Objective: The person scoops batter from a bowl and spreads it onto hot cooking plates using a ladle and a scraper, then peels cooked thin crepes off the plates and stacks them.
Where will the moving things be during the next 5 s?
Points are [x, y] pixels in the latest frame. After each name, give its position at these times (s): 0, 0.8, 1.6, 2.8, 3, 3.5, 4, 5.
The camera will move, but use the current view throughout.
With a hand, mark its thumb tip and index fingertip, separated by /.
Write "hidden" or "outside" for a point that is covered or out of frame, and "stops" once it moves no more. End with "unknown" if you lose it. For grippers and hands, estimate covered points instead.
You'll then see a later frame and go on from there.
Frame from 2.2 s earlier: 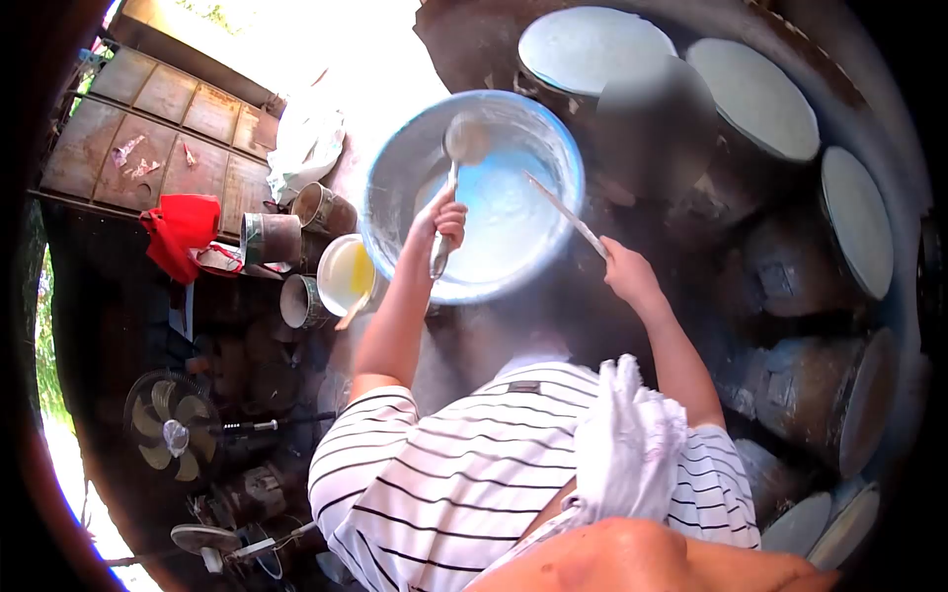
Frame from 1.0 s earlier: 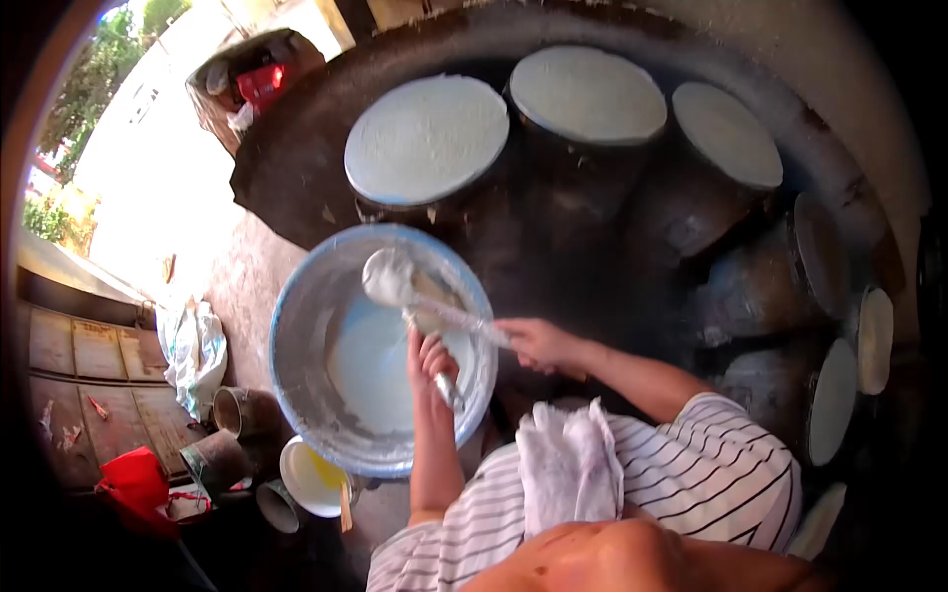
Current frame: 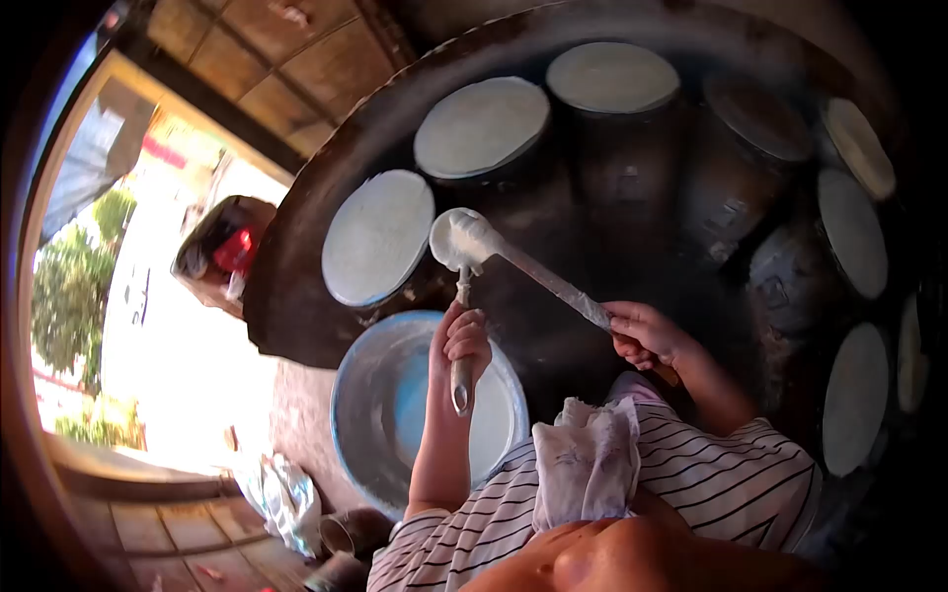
metal ladle: [464, 289] [807, 101] [774, 91] [726, 68] [713, 67] [746, 58] [757, 108] [755, 111]
long flat wooden scraper: [570, 296] [817, 171] [805, 136] [786, 115] [772, 93] [770, 101] [774, 106] [786, 122]
left hand: [456, 299]/[449, 324] [802, 98]/[794, 98] [777, 95]/[776, 89] [721, 78]/[723, 70] [704, 83]/[708, 73] [747, 67]/[740, 60] [765, 132]/[754, 117] [762, 131]/[751, 117]
right hand: [614, 323]/[594, 313] [807, 195]/[813, 189] [803, 155]/[805, 147] [791, 138]/[789, 132] [783, 125]/[781, 117] [788, 128]/[784, 122] [796, 133]/[791, 124] [813, 148]/[804, 134]

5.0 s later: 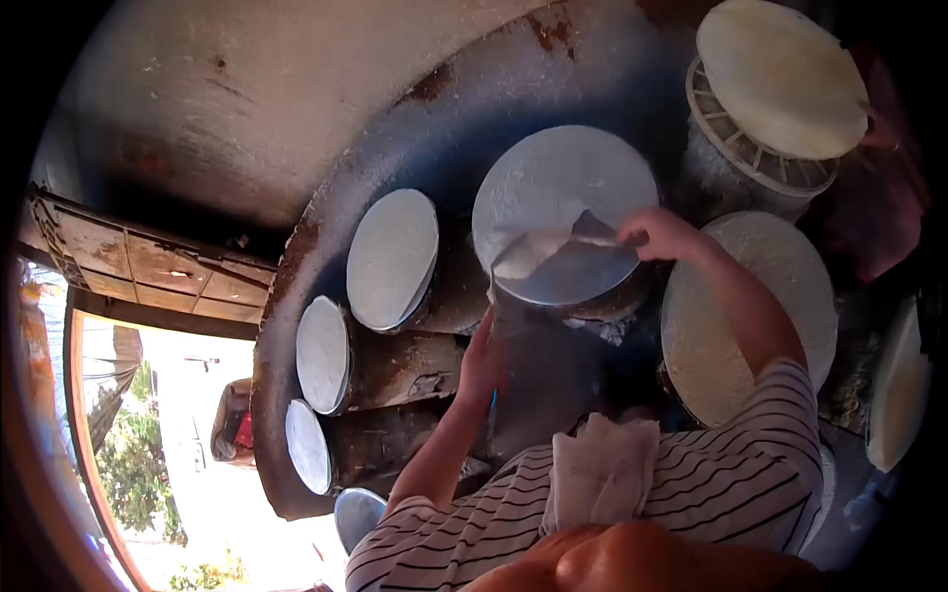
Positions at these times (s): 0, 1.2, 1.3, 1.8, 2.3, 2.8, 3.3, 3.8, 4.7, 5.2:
metal ladle: [493, 293] [328, 326] [334, 322] [407, 291] [512, 248] [506, 246] [479, 312] [367, 435] [391, 508] [391, 508]
long flat wooden scraper: [581, 237] [517, 310] [503, 329] [555, 346] [629, 301] [621, 321] [608, 316] [597, 331] [300, 439] [295, 409]
left hand: [498, 335]/[489, 307] [326, 378]/[314, 343] [333, 376]/[321, 341] [400, 352]/[390, 307] [497, 288]/[504, 250] [495, 247]/[486, 268] [454, 323]/[443, 343] [352, 469]/[362, 492] [331, 489]/[324, 486] [305, 470]/[303, 471]
right hand: [646, 246]/[625, 231] [505, 325]/[512, 314] [506, 354]/[515, 340] [564, 384]/[572, 369] [630, 350]/[640, 332] [636, 352]/[639, 338] [605, 340]/[612, 316] [632, 373]/[626, 355] [329, 451]/[321, 440] [318, 426]/[314, 413]

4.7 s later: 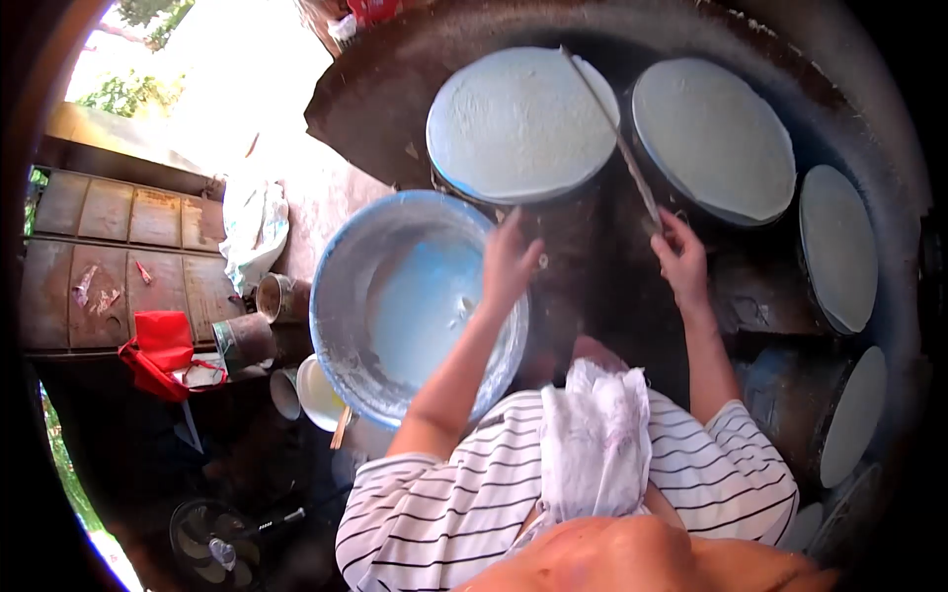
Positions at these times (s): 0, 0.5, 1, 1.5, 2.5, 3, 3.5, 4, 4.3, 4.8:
long flat wooden scraper: [622, 148] [664, 119] [668, 86] [620, 159] [821, 240] [831, 196] [829, 107] [890, 303] outside hidden
thin round pale crepe: [714, 139] [714, 139] [714, 139] [714, 139] [719, 141] [727, 105] [719, 148] [733, 248] [768, 510] hidden
left hand: [539, 243]/[524, 218] [510, 151]/[507, 147] [461, 150]/[470, 141] [452, 95]/[420, 89] [725, 219]/[736, 193] [749, 103]/[743, 103] [769, 233]/[774, 224] [764, 218]/[766, 213] [830, 514]/[833, 511] unknown
right hand: [654, 239]/[660, 209] [686, 199]/[691, 175] [704, 160]/[703, 138] [672, 224]/[668, 200] [812, 309]/[821, 297] [830, 268]/[832, 259] [823, 130]/[819, 151] [847, 390]/[855, 391] outside unknown

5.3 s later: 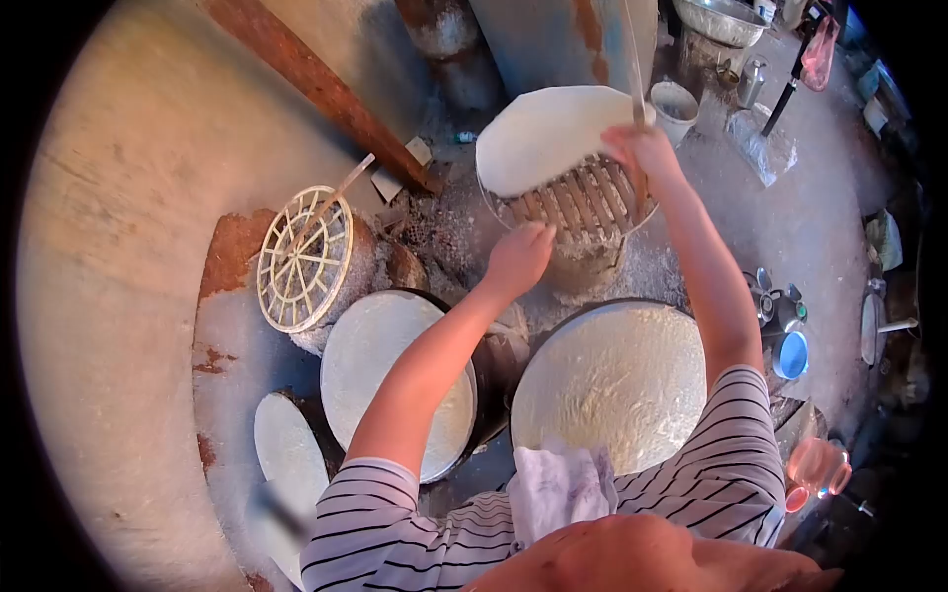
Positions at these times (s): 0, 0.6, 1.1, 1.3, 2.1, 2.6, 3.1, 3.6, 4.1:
long flat wooden scraper: [637, 96] [648, 165] [579, 358] [408, 582] outside outside outside hidden outside
thin round pale crepe: [555, 136] [576, 165] hidden hidden hidden hidden hidden hidden hidden
left hand: [551, 253]/[553, 228] [545, 277]/[536, 249] outside outside outside outside outside unknown
right hand: [619, 136]/[609, 128] [631, 214]/[622, 203] [572, 416]/[562, 409] outside outside outside outside unknown

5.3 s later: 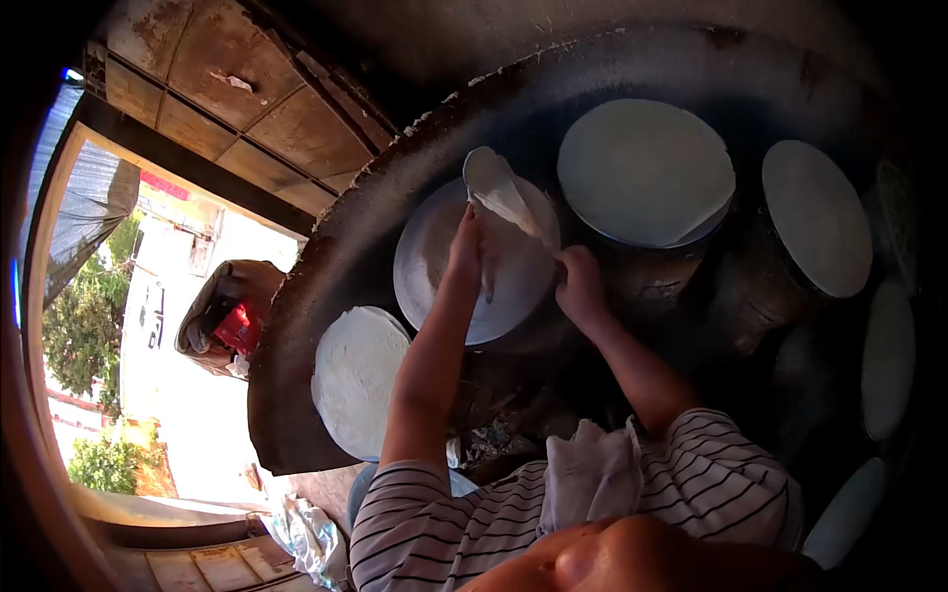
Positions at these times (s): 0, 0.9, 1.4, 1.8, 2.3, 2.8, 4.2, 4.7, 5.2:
metal ladle: [478, 210] [410, 243] [396, 288] [396, 303] [435, 301] [484, 315] [353, 472] [347, 514] [390, 477]
long flat wooden scraper: [536, 234] [502, 237] [512, 229] [462, 226] [460, 231] [461, 250] [415, 355] [491, 335] [537, 304]
left hand: [481, 216]/[484, 198] [420, 268]/[414, 248] [411, 324]/[402, 298] [397, 326]/[391, 304] [469, 328]/[441, 317] [518, 356]/[489, 338] [396, 475]/[353, 452] [384, 517]/[349, 488] [434, 488]/[394, 456]
right hand: [571, 280]/[564, 259] [532, 283]/[520, 266] [556, 253]/[540, 240] [508, 235]/[491, 233] [503, 218]/[488, 221] [512, 227]/[494, 233] [424, 366]/[426, 356] [488, 346]/[488, 336] [546, 320]/[544, 307]

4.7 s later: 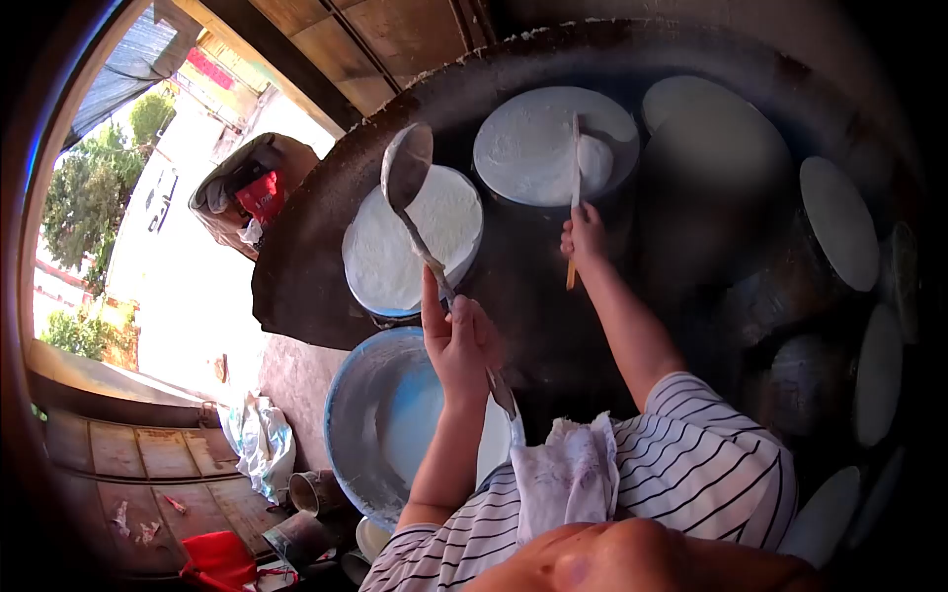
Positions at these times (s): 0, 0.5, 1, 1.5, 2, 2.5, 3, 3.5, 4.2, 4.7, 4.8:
metal ladle: [432, 263] [504, 224] [604, 116] [586, 101] [596, 156] [500, 194] [448, 423] [463, 369] [463, 369] hidden hidden
long flat wooden scraper: [575, 192] [617, 183] [628, 147] [649, 136] [626, 182] [576, 186] [515, 210] [382, 159] [292, 191] hidden hidden
thin round crepe with rippled surface: [410, 240] [410, 240] [410, 240] [410, 240] [410, 240] [410, 240] [410, 240] [408, 236] [423, 224] [840, 412] [880, 445]
left hand: [463, 294]/[425, 258] [535, 267]/[493, 231] [622, 156]/[589, 135] [574, 105]/[577, 108] [591, 156]/[597, 166] [479, 213]/[490, 253] [444, 417]/[443, 425] [460, 355]/[477, 361] [326, 257]/[284, 263] [818, 287]/[819, 282] [898, 353]/[896, 347]
right hand: [571, 200]/[570, 196] [623, 195]/[621, 189] [651, 176]/[644, 165] [674, 161]/[668, 154] [647, 208]/[638, 206] [617, 225]/[611, 209] [569, 277]/[578, 271] [433, 169]/[434, 164] [414, 185]/[416, 174] [875, 438]/[879, 442] unknown

